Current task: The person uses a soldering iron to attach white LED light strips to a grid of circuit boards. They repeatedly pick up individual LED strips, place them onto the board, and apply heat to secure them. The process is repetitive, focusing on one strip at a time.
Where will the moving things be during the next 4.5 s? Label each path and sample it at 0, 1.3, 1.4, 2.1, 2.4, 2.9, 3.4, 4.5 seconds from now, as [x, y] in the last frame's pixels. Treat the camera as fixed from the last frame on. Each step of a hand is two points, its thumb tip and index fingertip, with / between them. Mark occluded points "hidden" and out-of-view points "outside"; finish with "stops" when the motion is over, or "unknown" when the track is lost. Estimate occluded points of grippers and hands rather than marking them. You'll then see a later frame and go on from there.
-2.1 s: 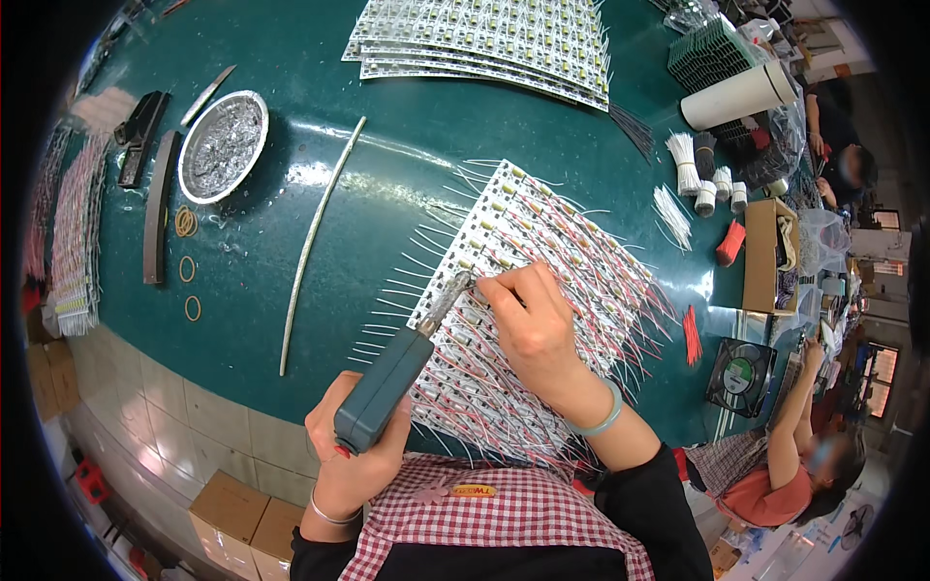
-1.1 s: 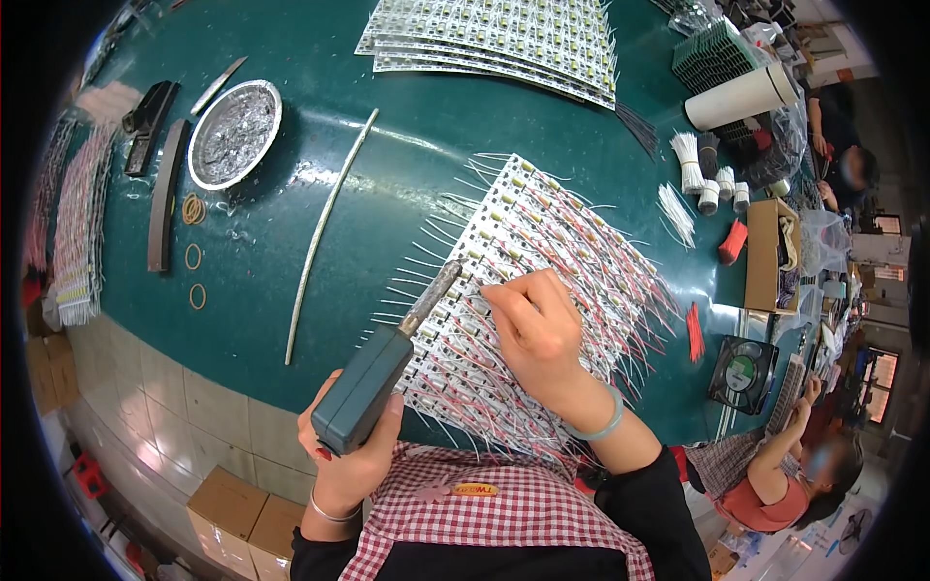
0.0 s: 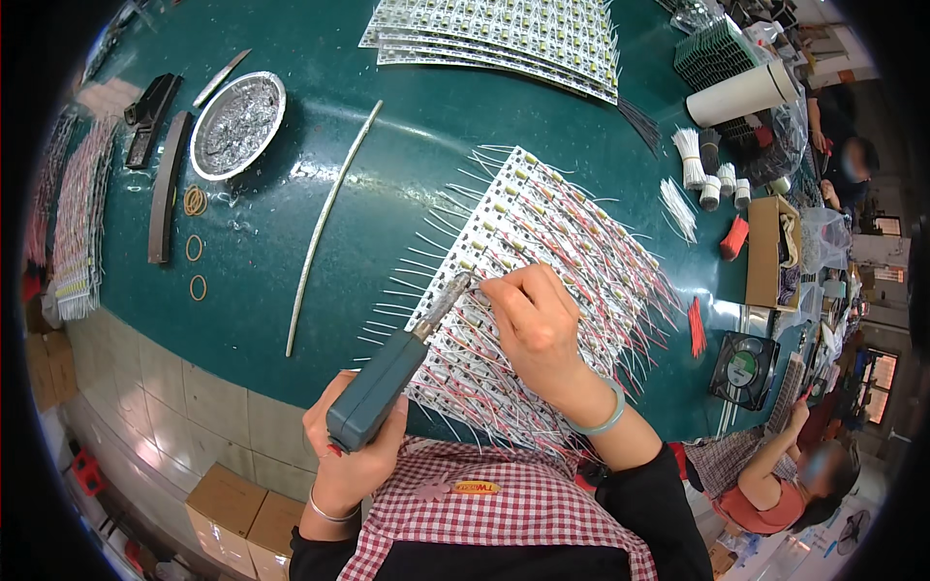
dark green soldering gun: [392, 363] [376, 378] [375, 379] [386, 383] [365, 387] [359, 392] [373, 401] [339, 391]
thin black wires: [487, 282] [478, 299] [477, 300] [476, 299] [476, 299] [471, 317] [468, 318] hidden
left hand: [395, 398]/[386, 386] [387, 415]/[372, 398] [387, 416]/[373, 398] [391, 416]/[378, 408] [379, 421]/[366, 407] [376, 427]/[358, 408] [384, 435]/[374, 423] [356, 425]/[336, 404]
right hand: [499, 299]/[491, 285] [492, 311]/[483, 302] [491, 310]/[482, 301] [491, 315]/[480, 302] [491, 315]/[480, 302] [483, 329]/[479, 325] [474, 328]/[473, 326] [476, 336]/[476, 329]

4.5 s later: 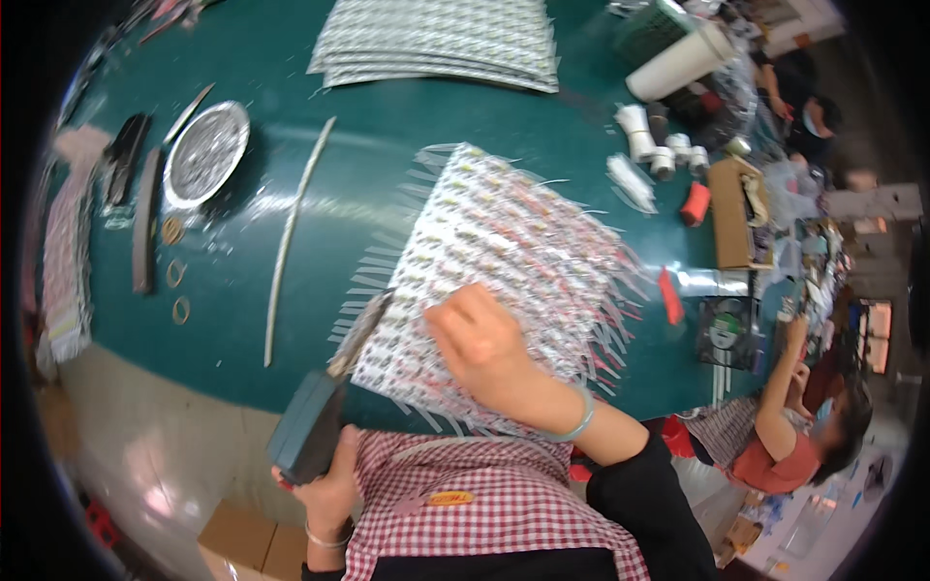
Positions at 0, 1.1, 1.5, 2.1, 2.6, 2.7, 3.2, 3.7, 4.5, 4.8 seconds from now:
dark green soldering gun: [320, 399] [310, 385] [310, 393] [321, 410] [344, 417] [347, 416] [352, 417] [343, 422] [352, 415] [345, 416]
thin black wires: hidden [573, 105] [555, 121] [438, 318] [421, 326] stops
left hand: [340, 431]/[319, 412] [330, 418]/[312, 400] [339, 429]/[313, 407] [348, 443]/[331, 426] [360, 449]/[345, 433] stops
right hand: [439, 327]/[438, 320] [575, 109]/[579, 105] [572, 149]/[566, 147] [456, 325]/[444, 319] [437, 341]/[421, 331] stops

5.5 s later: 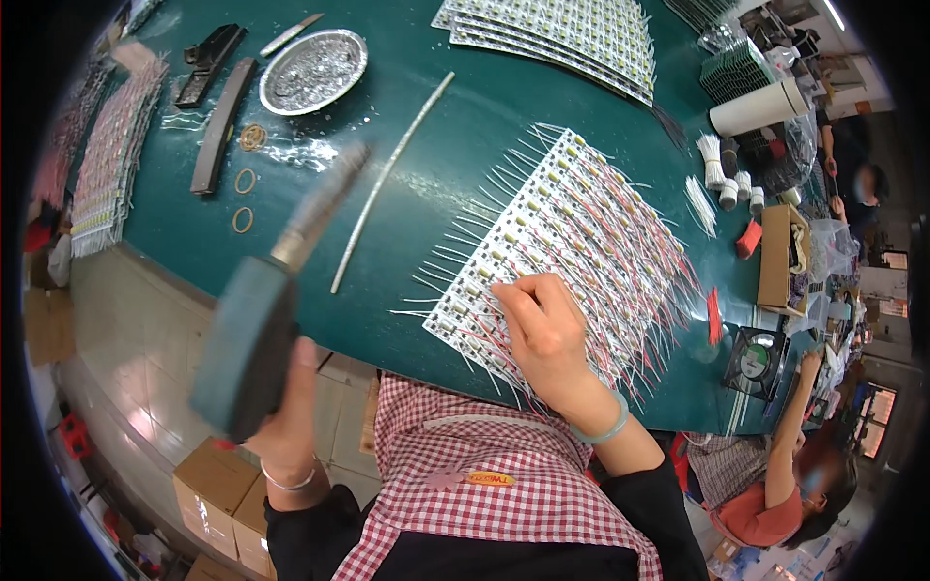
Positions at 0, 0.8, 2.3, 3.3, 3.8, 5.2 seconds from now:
dark green soldering gun: [262, 302] [130, 267] [393, 373] [245, 258] [361, 380] [383, 389]
thin black wires: [498, 288] [500, 293] hidden [498, 291] [493, 307] [487, 305]
left hand: [295, 346]/[247, 318] [186, 264]/[159, 244] [389, 403]/[376, 383] [291, 301]/[259, 268] [384, 420]/[366, 396] [394, 423]/[384, 407]

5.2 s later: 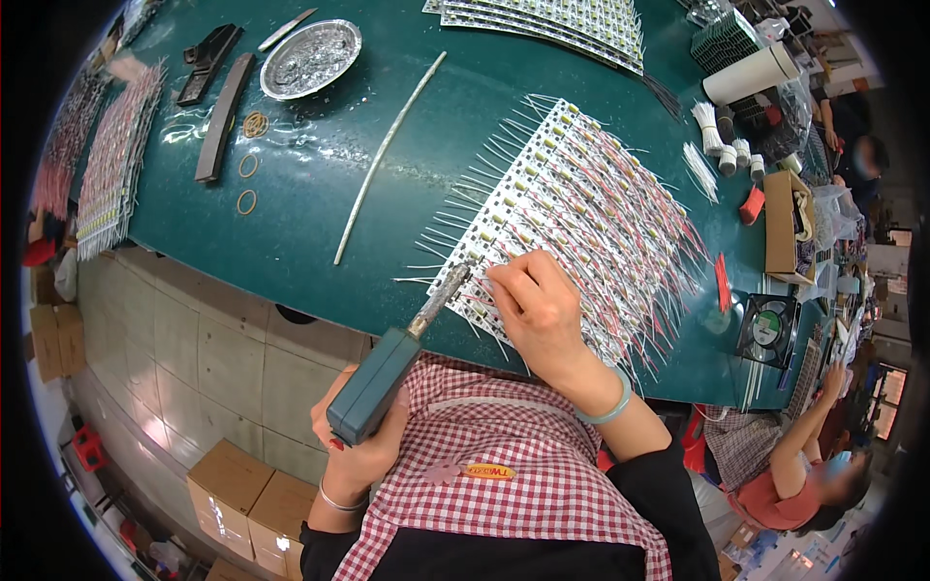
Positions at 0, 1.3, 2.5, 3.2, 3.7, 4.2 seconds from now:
dark green soldering gun: [388, 362] [393, 372] [347, 347] [347, 360] [356, 383] [380, 386]
thin black wire: hidden hidden [651, 94] [651, 131] [482, 313] [487, 315]
left hand: [400, 397]/[390, 380] [399, 402]/[390, 394] [370, 382]/[353, 370] [373, 392]/[355, 374] [377, 413]/[362, 396] [391, 418]/[380, 404]
right hand: [498, 281]/[495, 274] [487, 294]/[486, 290] [653, 101]/[655, 99] [650, 137]/[650, 130] [477, 317]/[482, 314] [482, 316]/[487, 314]

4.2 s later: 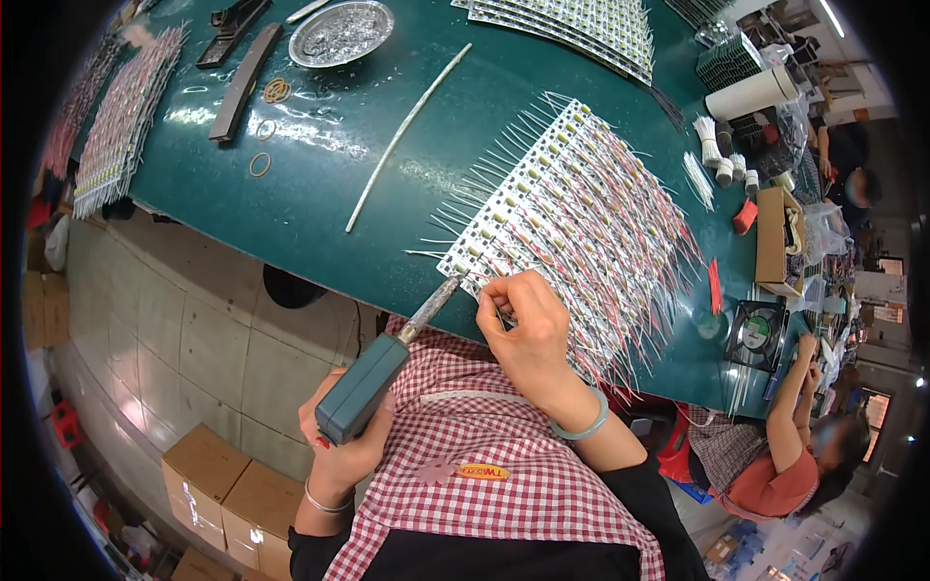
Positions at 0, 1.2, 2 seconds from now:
dark green soldering gun: [378, 366] [350, 354] [299, 365]
white circuit board panel with red and white wires: [562, 235] [562, 235] [537, 224]
left hand: [387, 401]/[376, 385] [373, 392]/[358, 374] [341, 393]/[319, 375]
right hand: [488, 300]/[494, 297] [488, 299]/[495, 296] [603, 173]/[625, 155]

